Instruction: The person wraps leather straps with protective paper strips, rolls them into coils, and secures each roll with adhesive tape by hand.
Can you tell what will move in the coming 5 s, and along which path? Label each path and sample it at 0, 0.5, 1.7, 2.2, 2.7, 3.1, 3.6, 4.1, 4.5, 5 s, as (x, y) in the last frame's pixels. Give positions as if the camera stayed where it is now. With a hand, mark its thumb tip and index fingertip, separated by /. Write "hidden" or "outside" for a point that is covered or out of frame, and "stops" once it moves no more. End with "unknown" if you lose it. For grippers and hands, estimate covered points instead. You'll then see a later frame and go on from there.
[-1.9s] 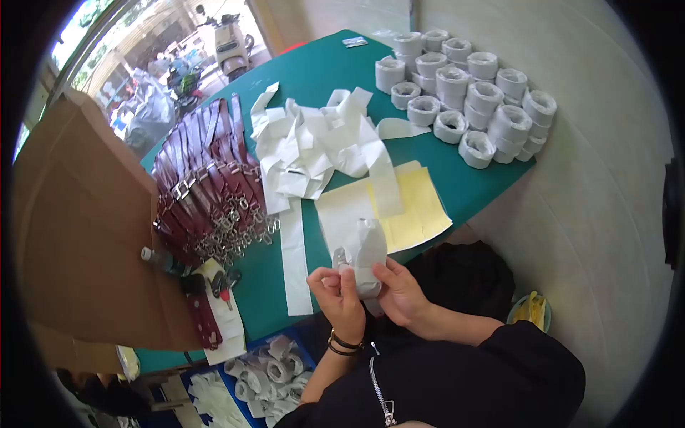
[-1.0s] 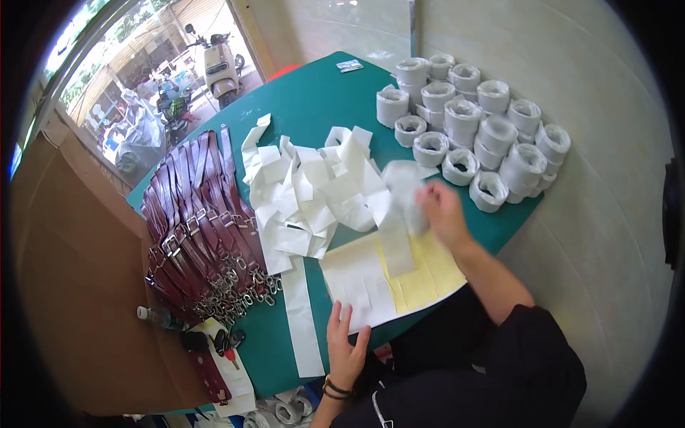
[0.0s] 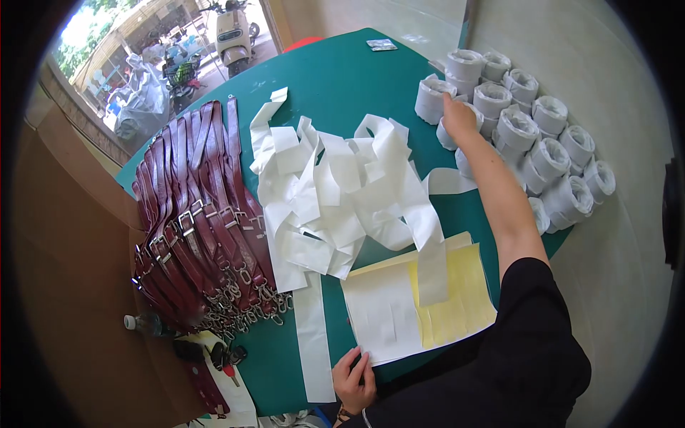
long white paper sleeve: (427, 235) (427, 235) (422, 222) (409, 333) (354, 360) (315, 427) (277, 407) (275, 397) (302, 413) outside
maroon leather strap: hidden hidden hidden hidden hidden hidden hidden (203, 285) (247, 387) outside
left hand: (366, 364)/(366, 355) (369, 363)/(369, 354) (373, 364)/(365, 352) (398, 411)/(394, 396) outside outside (247, 418)/(250, 412) (246, 406)/(248, 399) outside/(282, 421) outside
right hand: (444, 110)/(446, 101) (448, 127)/(440, 99) (406, 201)/(422, 198) (409, 343)/(388, 327) (373, 270)/(359, 265) outside (189, 282)/(201, 279) (234, 306)/(240, 300) (273, 398)/(263, 391) outside

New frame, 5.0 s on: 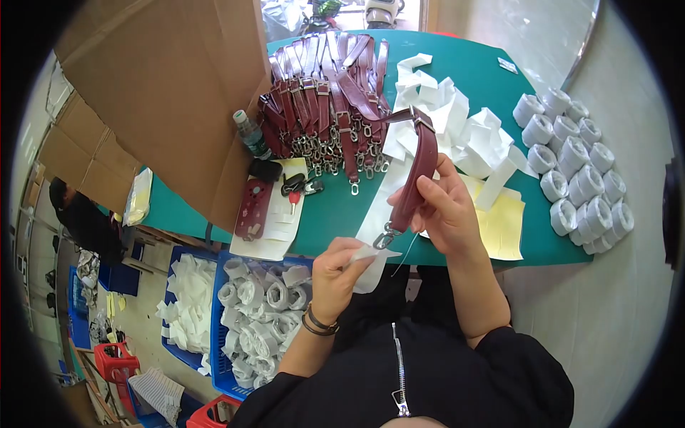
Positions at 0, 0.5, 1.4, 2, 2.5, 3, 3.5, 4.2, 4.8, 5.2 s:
long white paper sleeve: (369, 270) (353, 270) (362, 265) (359, 268) (353, 268) (355, 276) (367, 268) (380, 261) (391, 254) (406, 246)
maroon leather strap: (424, 150) (363, 194) (372, 197) (364, 176) (386, 178) (412, 184) (422, 200) (416, 207) (416, 229) (434, 243)
left hand: (369, 258)/(370, 250) (359, 259)/(358, 252) (369, 262)/(367, 248) (367, 257)/(367, 244) (353, 260)/(357, 255) (363, 272)/(366, 264) (369, 264)/(368, 260) (387, 252)/(388, 246) (405, 238)/(405, 230) (426, 249)/(427, 234)
right hand: (425, 175)/(416, 155) (367, 234)/(359, 220) (371, 236)/(361, 222) (371, 202)/(357, 195) (371, 190)/(346, 191) (434, 154)/(406, 150) (459, 129)/(412, 122) (448, 156)/(395, 155) (426, 226)/(419, 195) (438, 250)/(446, 236)

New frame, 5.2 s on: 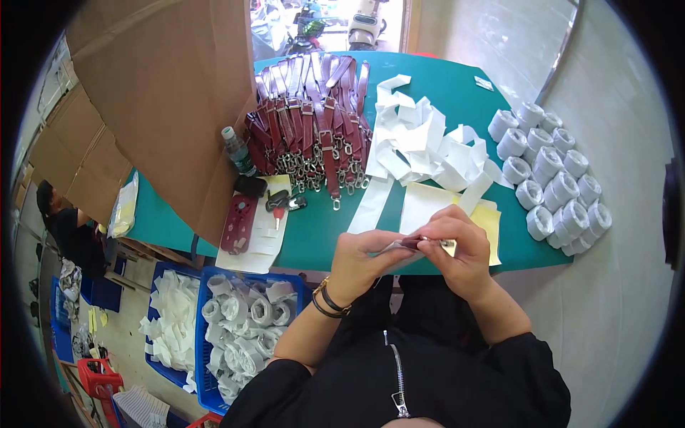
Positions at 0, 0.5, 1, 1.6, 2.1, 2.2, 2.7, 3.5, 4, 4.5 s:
long white paper sleeve: (387, 249) (393, 254) (375, 266) (206, 387) (380, 319) (414, 325) (429, 277) (418, 235) (406, 268) (443, 284)
left hand: (406, 252)/(406, 238) (413, 258)/(414, 245) (379, 245)/(370, 204) unknown
right hand: (417, 249)/(423, 236) (423, 245)/(418, 228) (417, 245)/(394, 198) (366, 333)/(353, 333) (553, 312)/(545, 302) (583, 318)/(574, 309) (477, 299)/(447, 285) (418, 224)/(415, 203) (427, 285)/(420, 276) (457, 280)/(461, 269)

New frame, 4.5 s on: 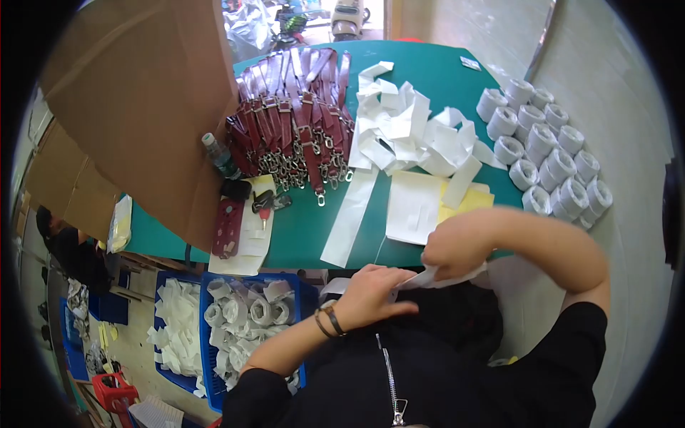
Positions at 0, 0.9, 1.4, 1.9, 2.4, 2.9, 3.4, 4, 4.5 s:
long white paper sleeve: (428, 278) (417, 213) (376, 256) (411, 284) (413, 249) (397, 257) (367, 268) (405, 202) (401, 205)
left hand: (407, 298)/(408, 273) (383, 256)/(387, 256) (360, 257)/(372, 263) (379, 296)/(383, 256) (389, 269)/(389, 261) (378, 259)/(395, 259) (367, 259)/(378, 252) (404, 195)/(413, 192) (405, 201)/(410, 193)
right hand: (442, 274)/(446, 261) (413, 212)/(413, 179) (390, 276)/(388, 263) (421, 276)/(400, 285) (446, 231)/(417, 228) (396, 280)/(393, 263) (419, 274)/(413, 268) (435, 207)/(445, 202) (434, 221)/(445, 217)

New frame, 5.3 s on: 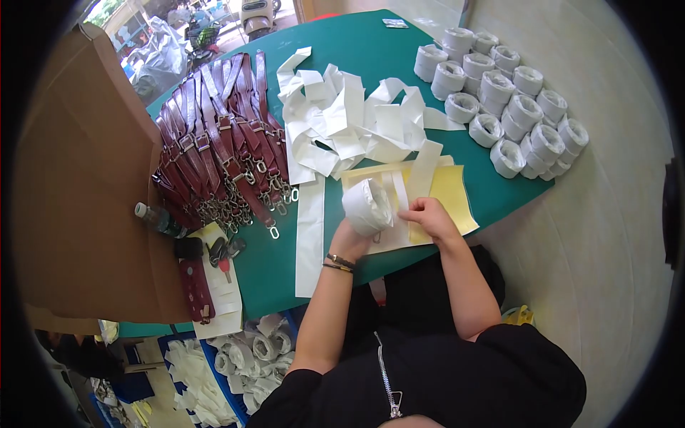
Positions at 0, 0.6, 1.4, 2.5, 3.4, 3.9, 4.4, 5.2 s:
long white paper sleeve: (367, 208) (364, 210) (392, 268) (398, 261) (386, 309) (389, 260) (386, 253) (380, 250)
white adhesive tape strip: (401, 193) (484, 189) hidden (364, 237) (359, 239) (355, 241) (351, 244) (338, 234)
left hand: (365, 202)/(375, 195) (367, 202)/(375, 190) (383, 264)/(373, 240) (373, 246)/(370, 241) (365, 263)/(377, 251) (350, 269)/(354, 249) (354, 257)/(368, 251) (359, 249)/(365, 256)
right hand: (400, 214)/(407, 216) (484, 191)/(482, 189) (409, 265)/(415, 262) (404, 254)/(397, 239) (415, 290)/(406, 288) (418, 265)/(403, 259) (401, 279)/(390, 268) (434, 290)/(430, 279)

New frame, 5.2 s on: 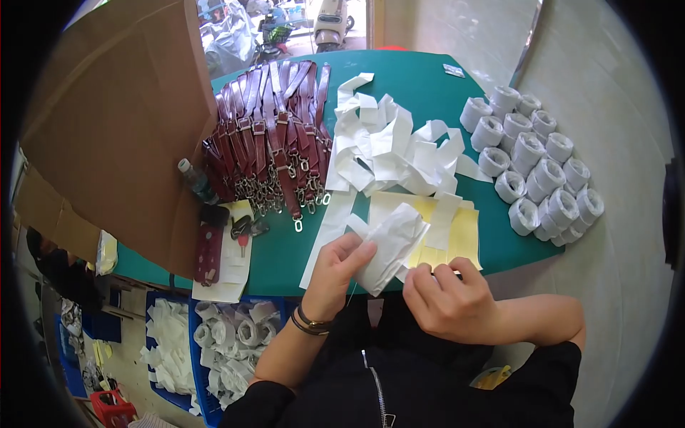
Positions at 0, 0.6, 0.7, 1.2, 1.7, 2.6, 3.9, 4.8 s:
long white paper sleeve: (391, 248) (393, 279) (393, 281) (384, 285) (387, 303) (373, 301) (386, 313) (363, 257)
white adhesive tape strip: (360, 227) (371, 247) (371, 250) (361, 255) (391, 292) (400, 299) (391, 294) hidden
left hand: (373, 242)/(377, 251) (385, 277)/(388, 271) (388, 277)/(390, 271) (372, 286)/(377, 260) (379, 298)/(393, 271) (375, 305)/(391, 269) (386, 328)/(392, 272) (369, 303)/(377, 277)
right hand: (426, 294)/(425, 283) (420, 297)/(422, 294) (415, 298)/(426, 295) (405, 305)/(411, 305) (405, 310)/(416, 304) (391, 302)/(403, 295) (386, 306)/(413, 289) (381, 306)/(380, 286)

